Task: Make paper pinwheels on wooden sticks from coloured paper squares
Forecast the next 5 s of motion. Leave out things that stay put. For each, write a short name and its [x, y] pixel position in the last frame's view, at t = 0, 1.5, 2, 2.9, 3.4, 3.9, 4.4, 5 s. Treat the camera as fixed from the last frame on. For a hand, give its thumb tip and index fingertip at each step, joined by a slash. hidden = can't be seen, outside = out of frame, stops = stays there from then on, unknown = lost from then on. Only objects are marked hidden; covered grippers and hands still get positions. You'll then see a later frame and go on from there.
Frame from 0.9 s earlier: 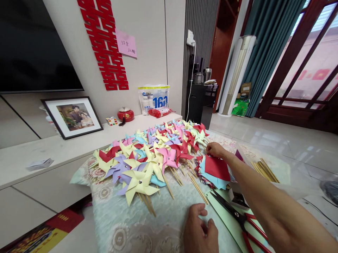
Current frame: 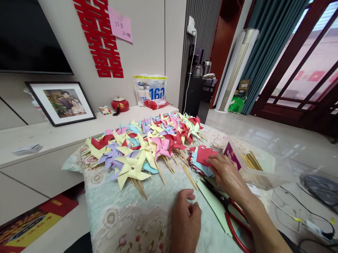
red paper square: [206, 156] [212, 148] [190, 176] [184, 233] [182, 221] stops
left hand: [192, 205]/[193, 194] [193, 208]/[194, 197] [181, 203]/[178, 192] [167, 250]/[180, 243] [171, 237]/[174, 217] [169, 227]/[170, 212] [167, 226]/[171, 212] [171, 225]/[177, 227]
right hand: [211, 165]/[204, 164] [216, 161]/[210, 152] [202, 177]/[199, 176] [196, 242]/[179, 217] [195, 229]/[185, 201] [195, 223]/[186, 197] [194, 222]/[184, 200] [194, 225]/[182, 222]

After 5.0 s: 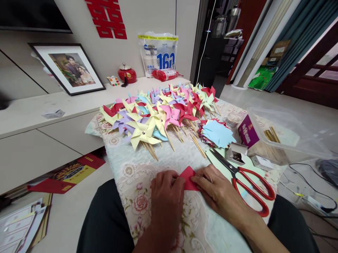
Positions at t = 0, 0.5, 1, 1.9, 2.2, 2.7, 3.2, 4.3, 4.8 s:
left hand: [180, 181]/[185, 183] [176, 204]/[188, 190] [189, 210]/[189, 192] [183, 212]/[189, 197] [184, 210]/[190, 194] [187, 202]/[193, 190] [179, 197]/[188, 197] [178, 190]/[180, 176] [178, 190]/[181, 175]
right hand: [201, 184]/[190, 181] [202, 201]/[189, 190] [204, 204]/[190, 191] [211, 198]/[202, 181] [204, 189]/[201, 171] [199, 196]/[195, 178] [204, 195]/[196, 179] [191, 180]/[195, 187] [192, 181]/[184, 172]

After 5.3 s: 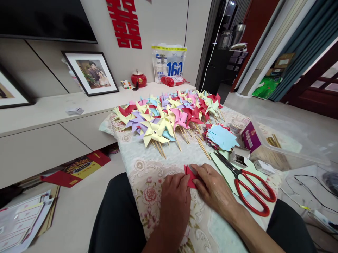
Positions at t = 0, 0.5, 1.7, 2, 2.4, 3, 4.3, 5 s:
red paper square: [190, 177] [189, 177] [190, 178] [190, 178] [189, 176] [195, 175] [198, 179] [193, 180]
left hand: [185, 185]/[191, 176] [185, 187]/[191, 178] [182, 208]/[190, 188] [180, 197]/[189, 185] [185, 186]/[183, 173] [187, 176]/[190, 168] [199, 182]/[195, 169] [197, 180]/[193, 183]
right hand: [197, 178]/[190, 167] [196, 181]/[188, 175] [204, 200]/[194, 190] [203, 193]/[194, 182] [202, 189]/[194, 183] [204, 172]/[201, 164] [202, 181]/[200, 175] [201, 187]/[197, 177]

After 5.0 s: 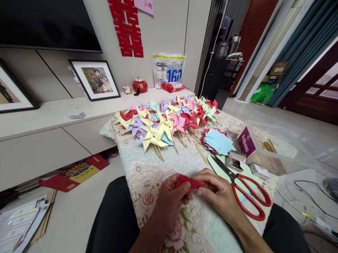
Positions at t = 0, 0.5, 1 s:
red paper square: [189, 183] [189, 187] [190, 191]
left hand: [193, 183]/[189, 186] [193, 190]/[192, 187] [193, 195]/[191, 196]
right hand: [196, 190]/[193, 180] [244, 185]/[241, 181] [250, 207]/[246, 188]

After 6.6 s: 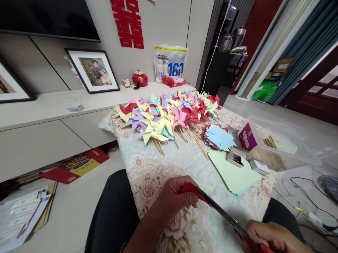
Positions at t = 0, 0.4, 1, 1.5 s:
red paper square: [192, 190] [196, 188] [197, 186] [195, 198]
red-handled scissors: hidden [246, 196] [218, 173] [210, 170]
left hand: [201, 200]/[199, 197] [196, 188]/[196, 194] [202, 194]/[199, 187] [196, 192]/[197, 175]

